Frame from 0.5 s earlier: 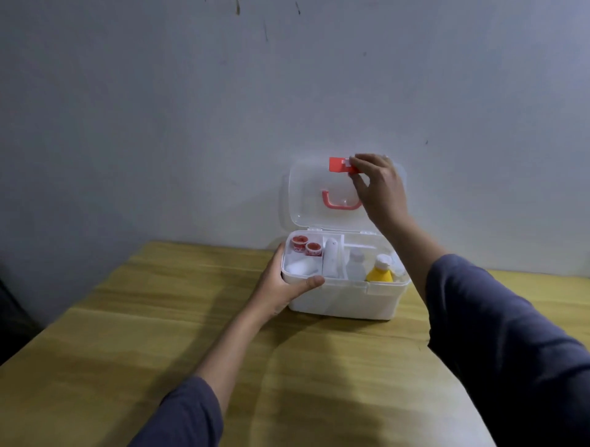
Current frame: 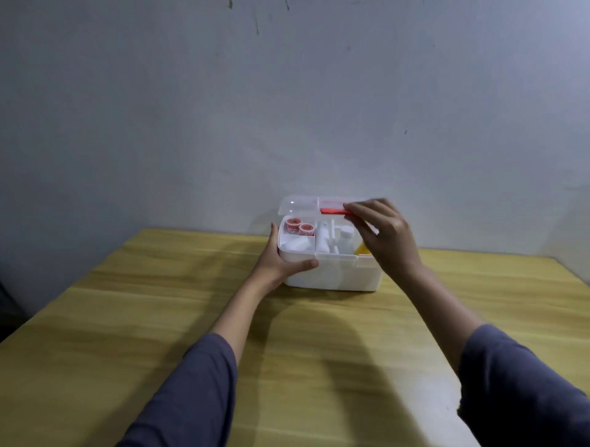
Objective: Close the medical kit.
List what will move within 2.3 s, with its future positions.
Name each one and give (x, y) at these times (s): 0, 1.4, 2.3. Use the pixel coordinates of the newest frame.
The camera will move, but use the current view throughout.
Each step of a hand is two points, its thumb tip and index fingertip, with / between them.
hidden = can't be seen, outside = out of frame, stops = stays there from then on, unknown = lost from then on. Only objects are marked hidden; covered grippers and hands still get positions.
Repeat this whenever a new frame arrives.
white plastic medical kit with clear lid and red latch: (332, 244) (333, 247) (343, 238)
left hand: (322, 263)/(283, 222) (315, 271)/(290, 233) (320, 238)/(292, 210)
right hand: (348, 216)/(347, 205) (328, 255)/(338, 227) (369, 238)/(389, 211)

